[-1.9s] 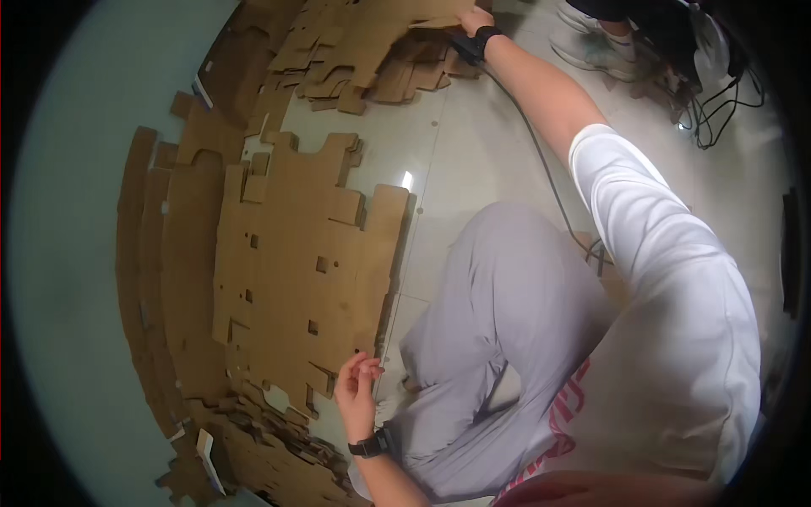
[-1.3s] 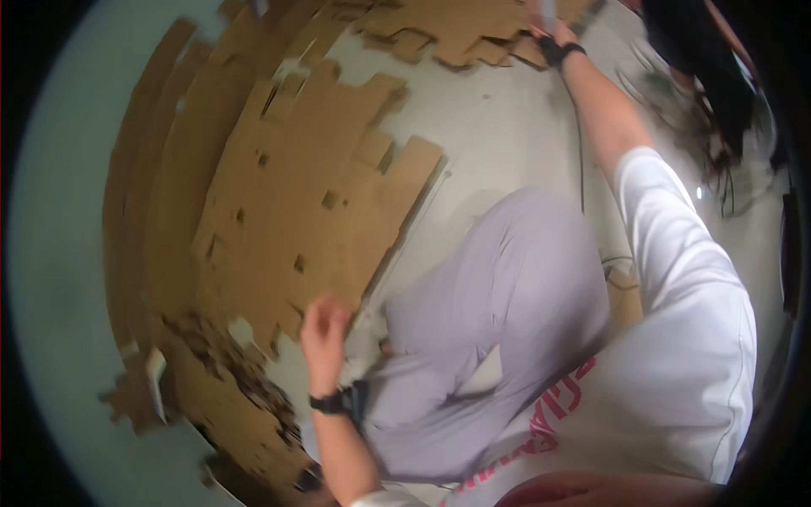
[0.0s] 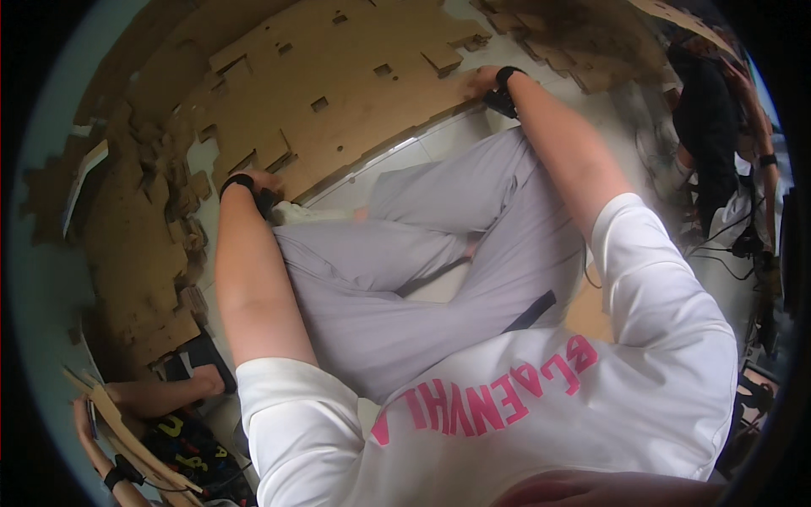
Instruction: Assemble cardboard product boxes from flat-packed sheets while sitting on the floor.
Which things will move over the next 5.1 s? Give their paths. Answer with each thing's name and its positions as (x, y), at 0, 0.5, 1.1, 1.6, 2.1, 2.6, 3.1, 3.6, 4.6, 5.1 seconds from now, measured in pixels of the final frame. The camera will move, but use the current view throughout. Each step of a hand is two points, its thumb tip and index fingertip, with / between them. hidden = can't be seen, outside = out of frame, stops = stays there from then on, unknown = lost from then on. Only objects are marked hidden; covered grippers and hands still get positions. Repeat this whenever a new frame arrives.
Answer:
left hand: (276, 181)/(268, 190) (275, 167)/(265, 180) (323, 165)/(320, 152) (318, 168)/(296, 120) (280, 115)/(254, 91) (390, 105)/(387, 97) (392, 111)/(391, 105) (385, 107)/(387, 93) (368, 119)/(373, 101) (342, 149)/(335, 117)
right hand: (467, 96)/(471, 87) (453, 71)/(466, 72) (434, 101)/(424, 90) (436, 98)/(430, 60) (445, 70)/(442, 71) (441, 56)/(441, 74) (446, 79)/(444, 85) (426, 109)/(433, 115) (451, 141)/(459, 127) (444, 135)/(448, 124)

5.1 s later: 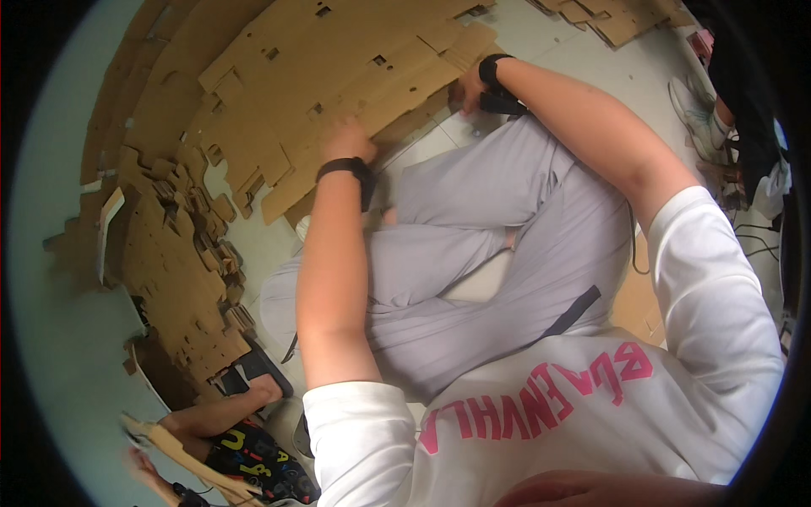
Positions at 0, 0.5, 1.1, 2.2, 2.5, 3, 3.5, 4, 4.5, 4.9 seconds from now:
die-cut cardboard box sheet with a purple printed side: (324, 56) (323, 55) (288, 58) (304, 91) (309, 91) (301, 93) (295, 94) (297, 92) (328, 50) (255, 34)
left hand: (360, 147)/(346, 114) (352, 138)/(323, 115) (295, 81)/(269, 88) (324, 162)/(324, 160) (329, 146)/(324, 154) (331, 141)/(320, 150) (334, 141)/(325, 152) (336, 140)/(325, 151) (327, 145)/(318, 141) (247, 98)/(241, 91)
right hand: (465, 114)/(468, 101) (434, 97)/(439, 89) (406, 68)/(392, 34) (383, 137)/(371, 131) (388, 145)/(379, 140) (381, 174)/(363, 164) (361, 183)/(353, 182) (352, 174)/(351, 175) (377, 149)/(372, 147) (384, 76)/(396, 79)

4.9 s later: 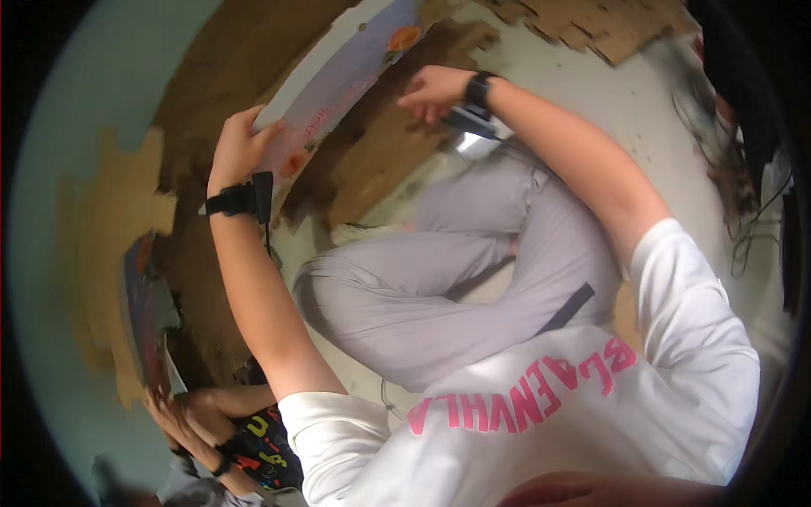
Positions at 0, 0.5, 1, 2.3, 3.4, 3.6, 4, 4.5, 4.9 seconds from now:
die-cut cardboard box sheet with a purple printed side: (285, 70) (445, 217) (448, 214) (457, 215) (459, 215) (464, 217) (464, 222) stops
left hand: (282, 123)/(277, 117) (446, 404)/(469, 367) (412, 394)/(396, 365) (279, 128)/(243, 127) (266, 125)/(234, 123) (266, 123)/(231, 122) (273, 131)/(245, 132) (285, 126)/(261, 126) (286, 125)/(263, 126)
right hand: (398, 104)/(411, 106) (666, 177)/(627, 175) (638, 227)/(633, 218) (693, 262)/(691, 245) unknown

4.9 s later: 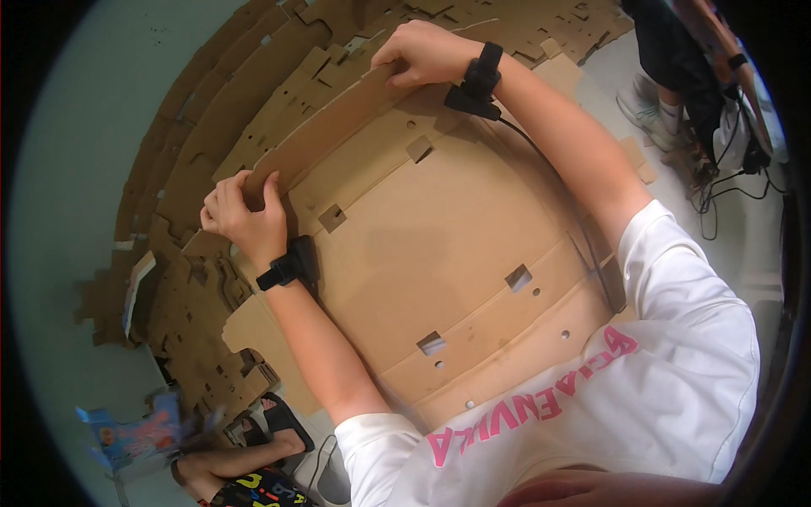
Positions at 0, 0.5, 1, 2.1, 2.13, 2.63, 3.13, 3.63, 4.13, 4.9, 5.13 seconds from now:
die-cut cardboard box sheet with a purple printed side: (424, 243) (426, 243) (438, 222) (448, 234) (432, 237) (420, 240) (422, 241) (423, 245) (420, 248) (425, 242) (427, 241)
left hand: (271, 173)/(252, 173) (264, 176)/(241, 174) (262, 169)/(232, 197) (309, 208)/(288, 186) (300, 208)/(275, 187) (264, 353)/(224, 357) (330, 401)/(298, 380) (320, 385)/(311, 364) (351, 361)/(336, 350) (333, 370)/(312, 337) (306, 311)/(287, 273)
right hand: (392, 81)/(386, 70) (407, 18)/outside (664, 173)/(662, 179) (609, 173)/(590, 180) (610, 173)/(590, 181) (616, 176)/(604, 181) (630, 180)/(614, 184) (631, 174)/(611, 181) (595, 235)/(591, 197) (562, 223)/(559, 172) (561, 221)/(562, 166)

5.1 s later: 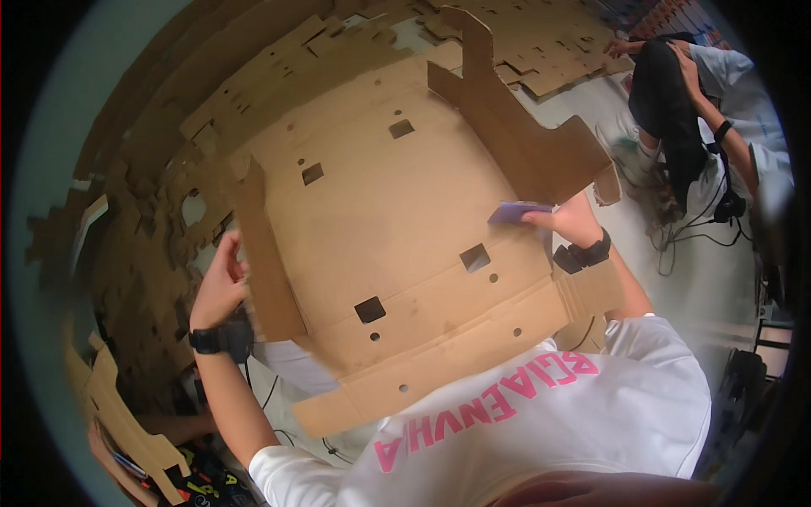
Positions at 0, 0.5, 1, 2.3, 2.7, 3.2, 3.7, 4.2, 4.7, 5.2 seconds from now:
die-cut cardboard box sheet with a purple printed side: (389, 215) (388, 217) (383, 221) (385, 213) (390, 209) (396, 190) (406, 207) (390, 196) (398, 198) (398, 194)
left hand: (252, 271)/(238, 229) (235, 199)/(247, 178) (177, 269)/(205, 243) (158, 298)/(157, 276) (259, 126)/(228, 90) (258, 117)/(237, 118) (273, 165)/(277, 160) (358, 402)/(354, 362) (357, 391)/(343, 378) (366, 407)/(356, 374)
right hand: (525, 220)/(534, 169) (527, 220)/(532, 178) (570, 177)/(563, 162) (571, 180)/(561, 180) (559, 188)/(551, 178) (556, 202)/(551, 200) (561, 198)/(553, 196) (560, 196)/(555, 191) (555, 183)/(551, 176) (551, 191)/(545, 187)

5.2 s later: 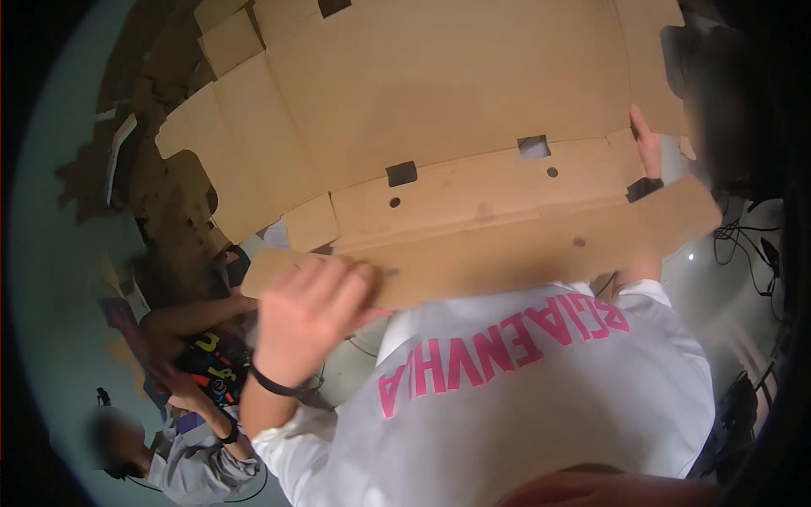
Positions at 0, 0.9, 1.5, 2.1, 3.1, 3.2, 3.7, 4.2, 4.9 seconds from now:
die-cut cardboard box sheet with a purple printed side: (444, 66) (441, 73) (471, 52) (507, 35) outside outside outside hidden hidden
left hand: (370, 305)/(363, 268) (314, 276)/(313, 240) (310, 161)/(291, 167) (420, 289)/(438, 255) (323, 206)/(303, 177) (316, 207)/(301, 179) (327, 192)/(305, 164) (245, 42)/(249, 43) (327, 98)/(318, 91)
right hand: (630, 107)/(623, 101) (624, 115)/(624, 105) (637, 112)/(630, 109) (559, 236)/(579, 173) outside outside outside outside outside

